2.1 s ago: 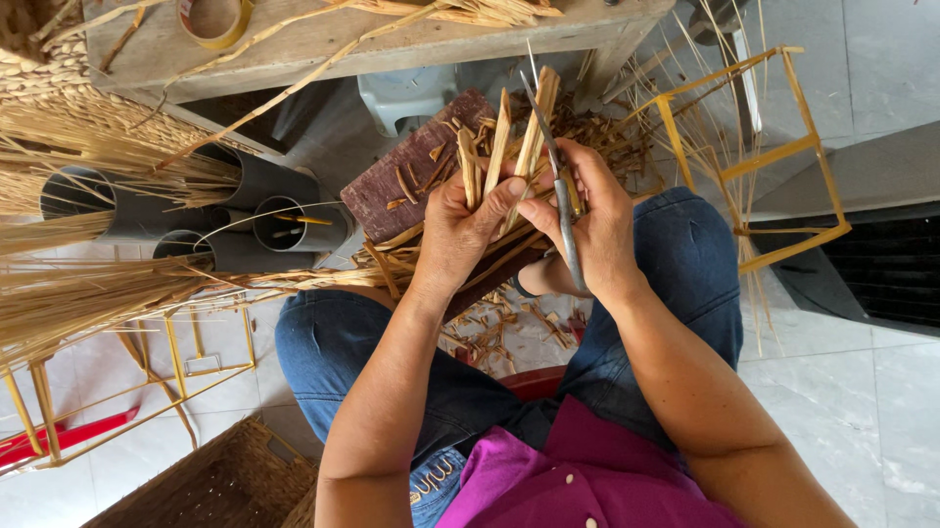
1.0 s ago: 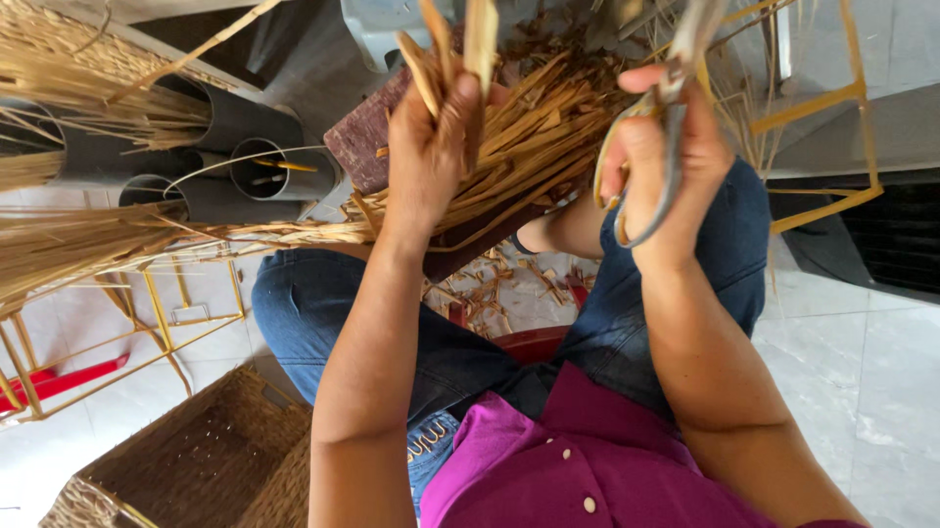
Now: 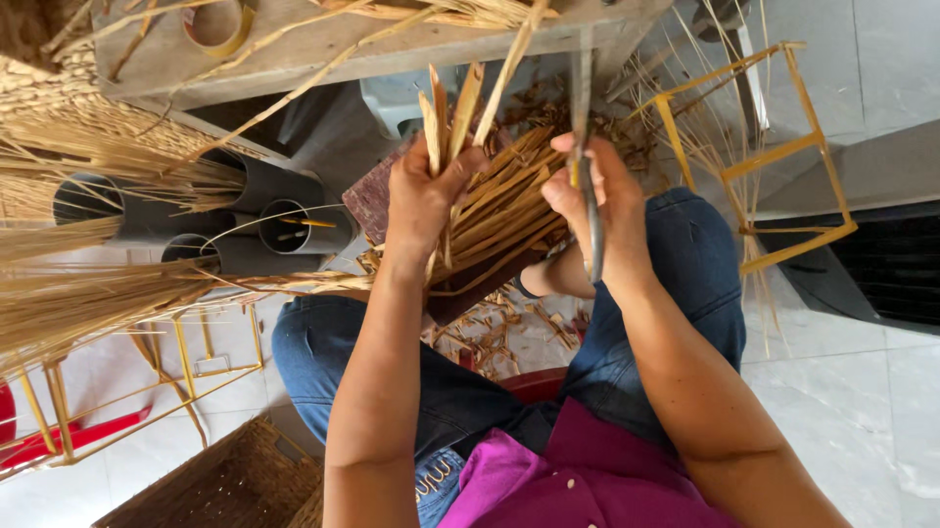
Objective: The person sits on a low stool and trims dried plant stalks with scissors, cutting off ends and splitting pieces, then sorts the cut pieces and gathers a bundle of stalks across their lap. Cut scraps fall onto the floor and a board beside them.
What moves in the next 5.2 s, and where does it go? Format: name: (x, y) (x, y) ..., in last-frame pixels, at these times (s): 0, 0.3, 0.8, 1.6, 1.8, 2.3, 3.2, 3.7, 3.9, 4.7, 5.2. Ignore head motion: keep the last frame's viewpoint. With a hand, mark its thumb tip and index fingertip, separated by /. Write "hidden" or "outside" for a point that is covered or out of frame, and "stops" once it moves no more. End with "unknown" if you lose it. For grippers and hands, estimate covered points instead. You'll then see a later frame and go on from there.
large metal scissors: (580, 147) (574, 152) (563, 166) (649, 137) (661, 139) (659, 134) (544, 168) (540, 173) (540, 170) (594, 144) (646, 137)
bundle of dried stalks: (455, 132) (475, 154) (481, 141) (364, 125) (457, 114) (475, 133) (469, 158) (465, 163) (474, 164) (464, 160) (455, 111)
left hand: (478, 155)/(475, 149) (493, 182)/(489, 172) (501, 167)/(496, 158) (411, 129)/(400, 124) (467, 127)/(449, 132) (474, 153)/(455, 150) (473, 175)/(447, 153) (485, 182)/(486, 168) (494, 190)/(495, 175) (484, 181)/(482, 166) (472, 127)/(457, 130)
right hand: (550, 185)/(561, 144) (541, 189)/(554, 147) (520, 205)/(547, 147) (618, 169)/(613, 145) (640, 171)/(623, 145) (631, 163)/(619, 142) (514, 214)/(526, 159) (505, 214)/(533, 148) (502, 211)/(536, 146) (557, 177)/(568, 151) (616, 167)/(609, 146)

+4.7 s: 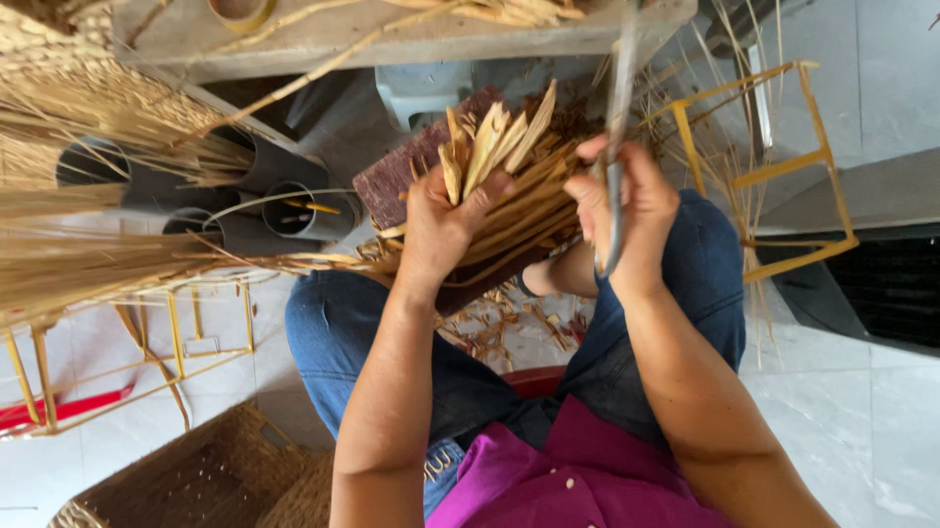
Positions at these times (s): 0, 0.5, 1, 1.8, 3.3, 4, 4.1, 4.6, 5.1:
large metal scissors: (613, 147) (667, 143) (664, 141) (570, 169) (568, 175) (623, 147) (596, 144) (499, 247) (603, 152)
bundle of dried stalks: (482, 154) (472, 106) (504, 149) (493, 161) (507, 165) (407, 145) (338, 135) (198, 101) (496, 152)
left hand: (501, 176)/(499, 161) (488, 123)/(471, 126) (512, 166)/(497, 162) (506, 186)/(513, 174) (527, 196)/(526, 188) (438, 155)/(450, 148) (375, 138)/(389, 127) (261, 79)/(223, 61) (487, 165)/(474, 152)
right hand: (573, 178)/(586, 152) (637, 170)/(629, 150) (636, 168)/(627, 143) (534, 209)/(557, 154) (529, 206)/(564, 154) (581, 172)/(588, 152) (550, 184)/(563, 153) (510, 263)/(500, 235) (585, 188)/(607, 135)

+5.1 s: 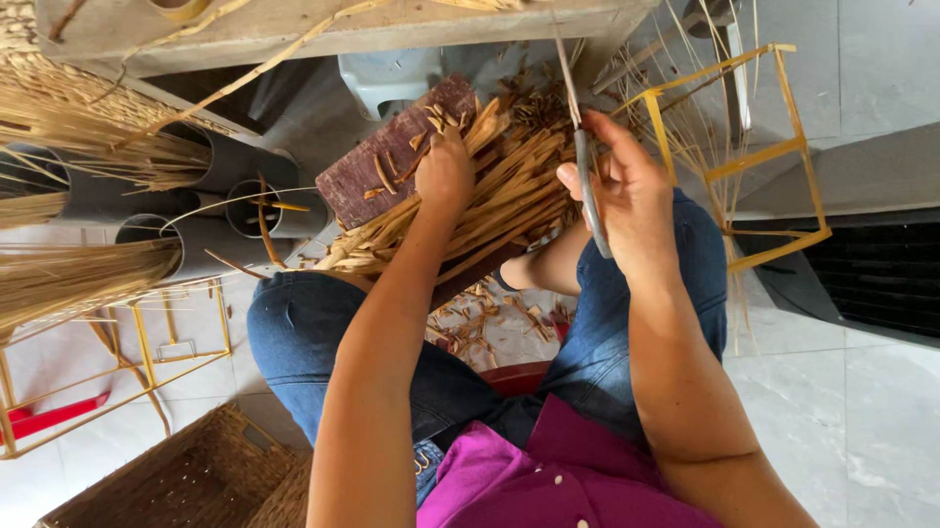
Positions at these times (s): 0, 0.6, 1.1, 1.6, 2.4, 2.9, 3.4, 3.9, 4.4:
large metal scissors: (579, 135) (537, 165) (571, 150) (658, 109) (560, 145) (561, 147) (623, 127) (679, 119) (654, 113)
bundle of dried stalks: (473, 135) (374, 125) (415, 141) (483, 131) (436, 126) (481, 147) (421, 134) (496, 136) (466, 128)
left hand: (464, 150)/(450, 135) (412, 140)/(404, 119) (435, 157)/(419, 136) (485, 160)/(463, 145) (472, 148)/(465, 125) (508, 177)/(495, 145) (448, 139)/(435, 112) (490, 168)/(474, 158) (465, 162)/(450, 147)
right hand: (561, 174)/(582, 117) (520, 210)/(524, 140) (551, 191)/(555, 136) (648, 144)/(632, 110) (525, 185)/(551, 116) (521, 186)/(550, 120) (590, 155)/(594, 120) (652, 146)/(642, 122) (630, 144)/(623, 112)

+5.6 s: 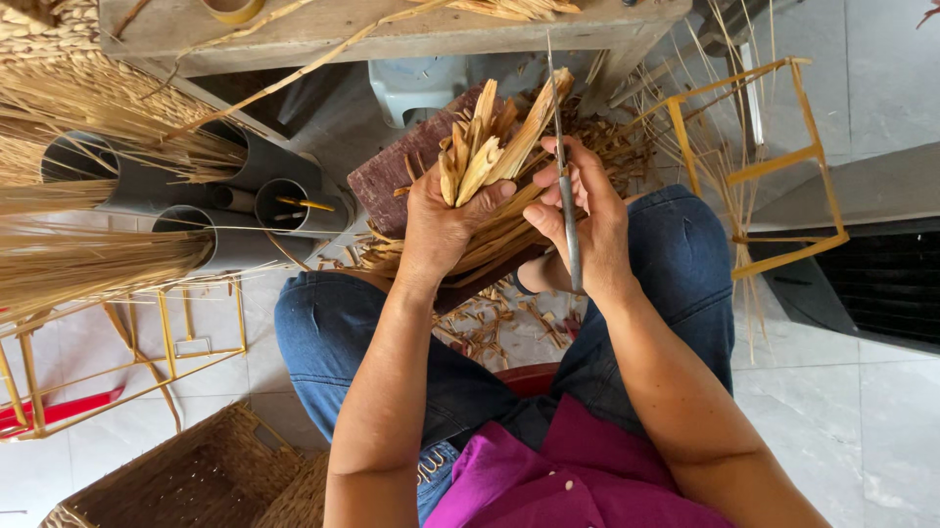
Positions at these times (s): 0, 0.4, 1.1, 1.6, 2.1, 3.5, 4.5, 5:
large metal scissors: (562, 164) (558, 170) (751, 139) (725, 138) (565, 169) (554, 169) (709, 138) (613, 149)
bundle of dried stalks: (482, 158) (487, 163) (526, 149) (542, 194) (437, 143) (481, 155) (543, 179) (431, 133)
left hand: (509, 188)/(498, 157) (513, 193)/(501, 162) (525, 180)/(500, 168) (537, 222)/(520, 205) (471, 161)/(469, 139) (500, 172)/(506, 166) (513, 204)/(510, 198) (456, 156)/(454, 137)
right hand: (520, 209)/(547, 142) (523, 207)/(537, 156) (739, 167)/(713, 139) (713, 158)/(688, 139) (532, 210)/(551, 154) (525, 208)/(532, 178) (691, 157)/(672, 140) (588, 184)/(587, 143)

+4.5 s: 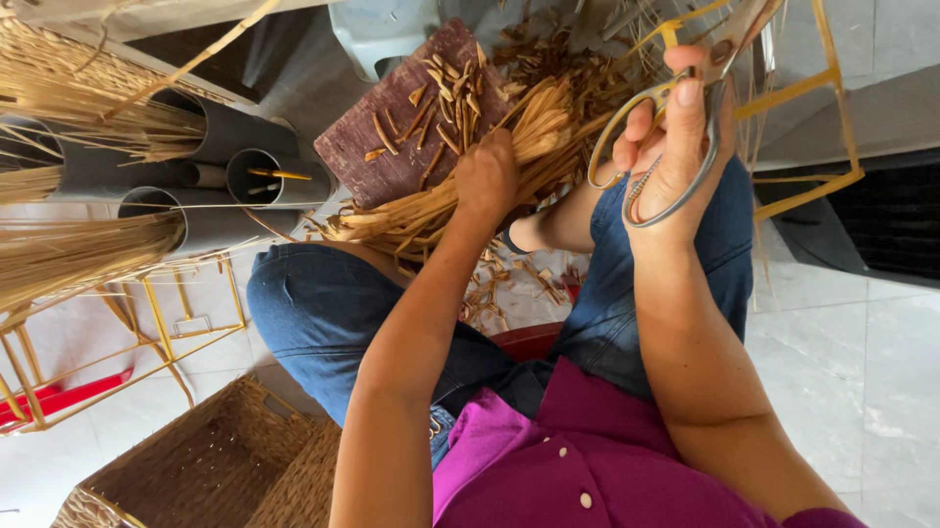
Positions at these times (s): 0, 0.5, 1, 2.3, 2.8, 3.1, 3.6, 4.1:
large metal scissors: (717, 62) (605, 84) (547, 114) (461, 174) (454, 162) (442, 156) (351, 112) (608, 142)
bundle of dried stalks: (536, 125) (403, 81) (441, 95) hidden hidden hidden (57, 38) (425, 255)
left hand: (505, 155)/(501, 149) (433, 106)/(429, 85) (467, 127)/(460, 105) unknown
right hand: (695, 86)/(673, 69) (577, 127)/(576, 79) (510, 159)/(527, 91) (477, 205)/(468, 157) (471, 195)/(464, 148) (444, 191)/(448, 143) (341, 142)/(334, 90) (626, 205)/(634, 150)

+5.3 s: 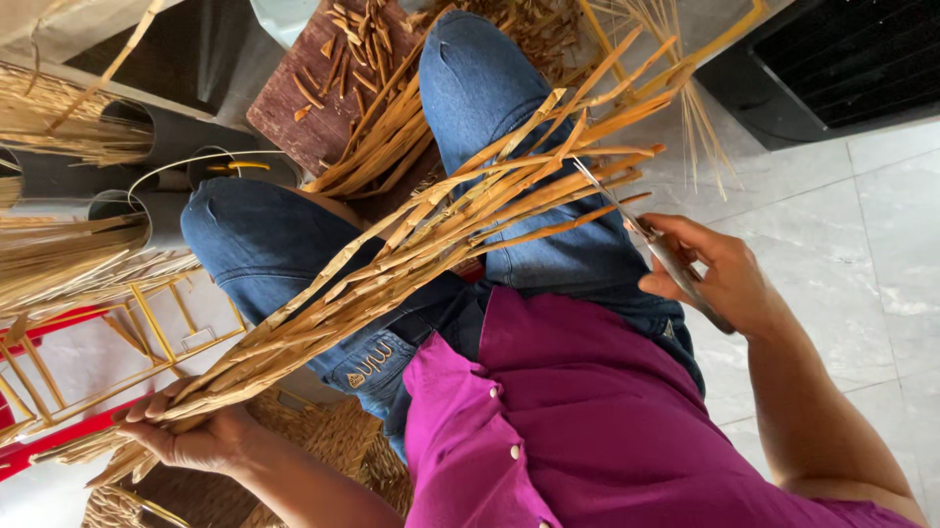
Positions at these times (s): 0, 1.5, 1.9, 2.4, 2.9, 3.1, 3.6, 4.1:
large metal scissors: (646, 235) (662, 193) (688, 146) (709, 148) (648, 208) (640, 201) (667, 199) (674, 309)
left hand: (116, 430)/(136, 419) (92, 454)/(105, 442) (94, 449)/(108, 442) (108, 448)/(119, 437) (122, 446)/(130, 435) (124, 446)/(131, 435) (129, 442)/(135, 434) (121, 448)/(126, 441)
right hand: (641, 287)/(648, 217) (664, 226)/(642, 190) (653, 184)/(672, 134) (684, 179)/(683, 149) (628, 251)/(633, 201) (621, 245)/(626, 194) (650, 249)/(653, 197) (683, 354)/(657, 311)

